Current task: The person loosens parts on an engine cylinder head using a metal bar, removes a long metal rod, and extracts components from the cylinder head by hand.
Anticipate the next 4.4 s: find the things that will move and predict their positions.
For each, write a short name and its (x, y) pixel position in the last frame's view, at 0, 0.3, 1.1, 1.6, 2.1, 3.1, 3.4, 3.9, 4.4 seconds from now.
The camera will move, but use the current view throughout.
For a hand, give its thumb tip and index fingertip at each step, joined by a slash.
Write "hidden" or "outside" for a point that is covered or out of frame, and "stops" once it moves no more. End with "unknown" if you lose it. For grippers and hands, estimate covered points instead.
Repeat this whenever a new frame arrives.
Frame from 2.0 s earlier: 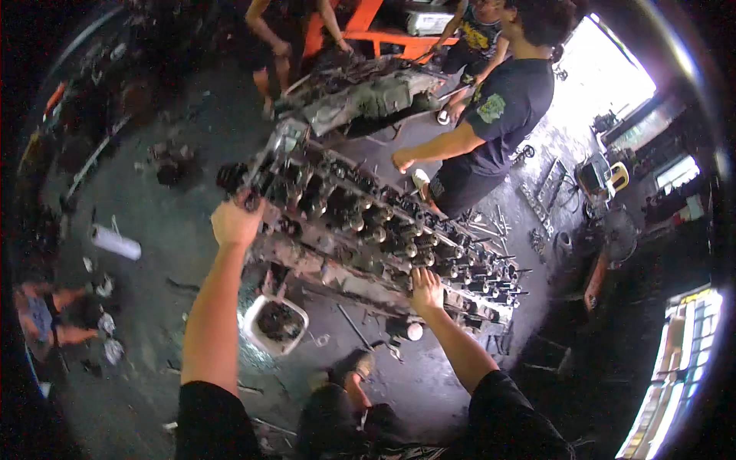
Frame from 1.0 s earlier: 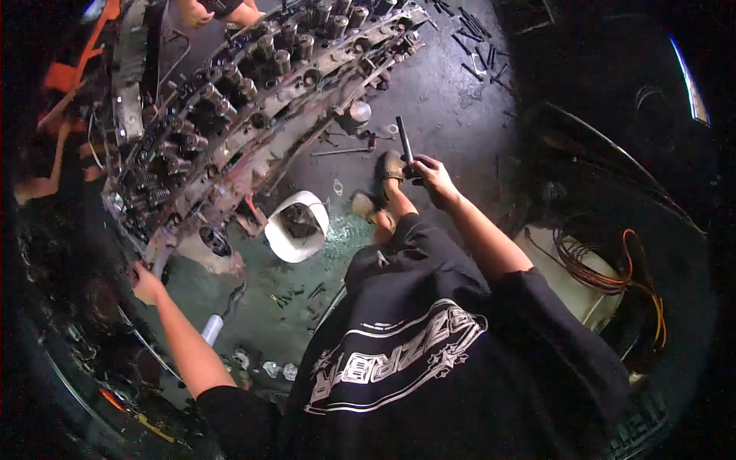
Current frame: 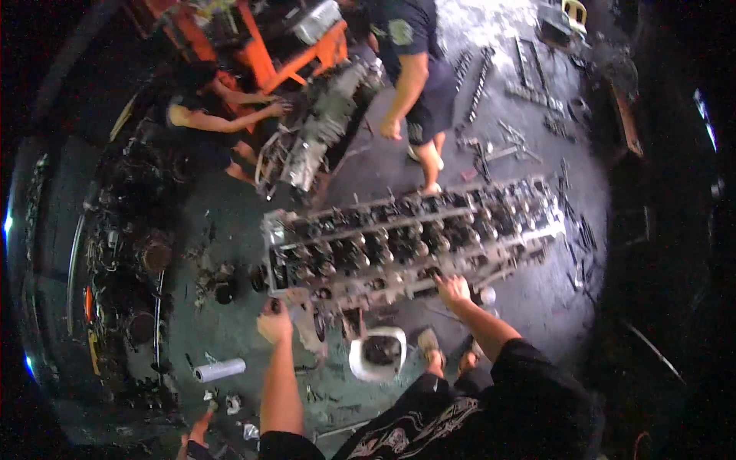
dark impact socket: (275, 306) (281, 305) (462, 353) (519, 416) (540, 415) (588, 421) (597, 416) (545, 400) (443, 399)
black socket extension bar: (438, 277) (439, 274) (489, 336) (554, 383) (572, 414) (607, 414) (614, 403) (563, 389) (531, 365)
left hand: (278, 298)/(271, 298) (283, 296)/(276, 298) (480, 357)/(476, 344) (538, 417)/(536, 400) (550, 419)/(551, 400) (591, 424)/(595, 415) (601, 415)/(605, 408) (549, 402)/(555, 392) (455, 404)/(454, 389)
right hand: (439, 286)/(433, 271) (443, 281)/(440, 276) (480, 352)/(486, 329) (542, 388)/(555, 370) (596, 402)/(592, 392) (619, 411)/(616, 405) (623, 402)/(622, 394) (563, 391)/(555, 386) (529, 360)/(531, 362)

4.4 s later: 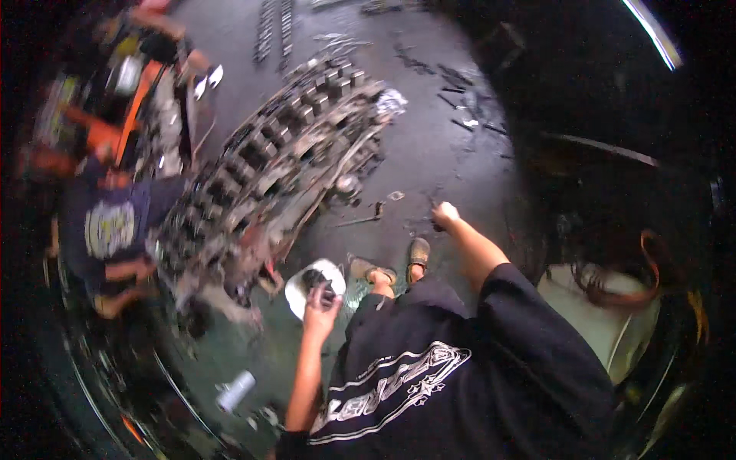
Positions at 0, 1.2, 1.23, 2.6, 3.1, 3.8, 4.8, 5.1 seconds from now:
long metal pipe: (236, 146) (236, 146) (236, 146) (236, 146) (236, 146) (253, 175) (224, 179) (228, 261)
dark impact socket: (323, 294) (169, 297) (173, 294) (167, 284) (184, 287) (180, 226) (147, 222) (158, 344)
black socket extension bar: (438, 219) hidden hidden hidden hidden (317, 202) (230, 147) (198, 219)
left hand: (340, 294)/(330, 279) (176, 296)/(170, 295) (180, 291)/(174, 290) (174, 272)/(168, 271) (182, 279)/(177, 276) (183, 230)/(184, 222) (153, 222)/(150, 215) (166, 339)/(159, 334)
right hand: (431, 215)/(437, 215) (243, 241)/(241, 234) (244, 239)/(242, 232) (238, 220)/(237, 215) (246, 230)/(239, 221) (317, 213)/(319, 204) (234, 147)/(225, 134) (201, 221)/(193, 209)

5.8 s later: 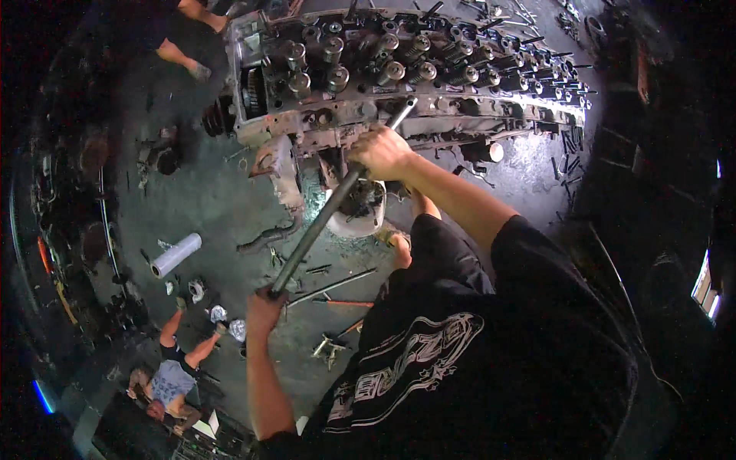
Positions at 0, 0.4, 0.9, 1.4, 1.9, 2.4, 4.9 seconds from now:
long metal pipe: (333, 201) (400, 204) (329, 189) (389, 201) (339, 206) (360, 216) (360, 198)
dark impact socket: (274, 294) (263, 289) (249, 282) (266, 290) (282, 296) (329, 334) hidden
black socket extension bar: (357, 168) (375, 156) (352, 165) (369, 160) (359, 171) (341, 186) hidden
left hand: (288, 291)/(278, 289) (301, 310)/(297, 315) (263, 283)/(250, 275) (201, 341)/(207, 330) (282, 302)/(271, 293) (339, 327)/(333, 322) (327, 302)/(317, 298)
right hand: (373, 175)/(356, 156) (408, 186)/(389, 178) (363, 165)/(346, 147) (398, 184)/(381, 172) (373, 173)/(357, 158) (360, 197)/(346, 191) (379, 179)/(376, 173)

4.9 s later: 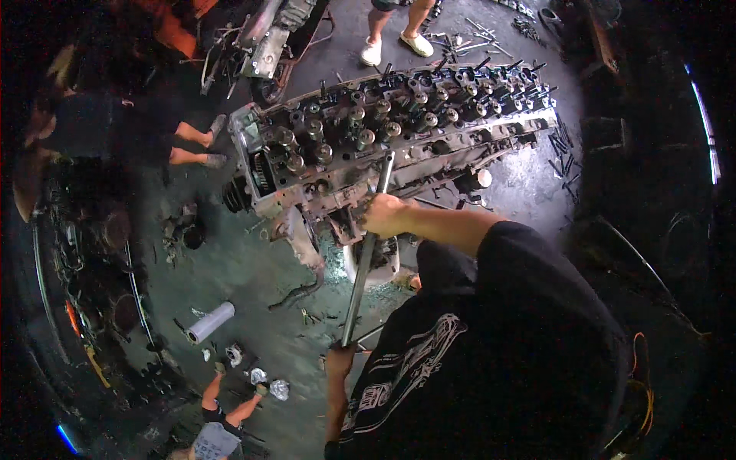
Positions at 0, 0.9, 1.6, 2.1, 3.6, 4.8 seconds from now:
long metal pipe: (368, 247) (357, 97) (372, 98) (372, 102) (381, 94) (381, 94)
dark impact socket: hidden (293, 113) (299, 120) (301, 124) (286, 198) (291, 189)
black socket extension bar: hidden (444, 76) (424, 86) (418, 88) (388, 161) (390, 159)
left hand: (353, 342)/(344, 341) (312, 117)/(297, 106) (309, 125)/(301, 109) (309, 130)/(306, 116) (295, 189)/(282, 188) (298, 187)/(284, 185)
right hand: (378, 227)/(375, 223) (440, 85)/(435, 62) (428, 98)/(420, 79) (425, 92)/(414, 82) (388, 167)/(389, 162) (392, 164)/(388, 154)

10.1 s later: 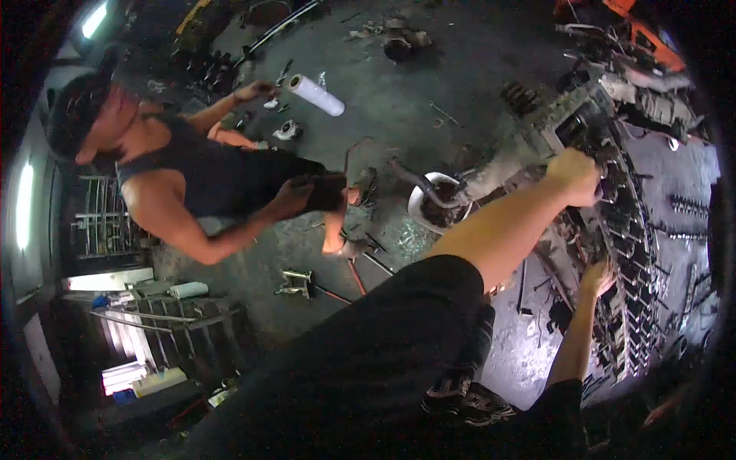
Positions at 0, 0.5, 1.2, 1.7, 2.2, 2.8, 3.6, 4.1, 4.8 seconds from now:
dark impact socket: (600, 184) (594, 181) (585, 177) stops
left hand: (596, 194)/(586, 178) (601, 200)/(590, 184) (595, 182)/(586, 163) stops

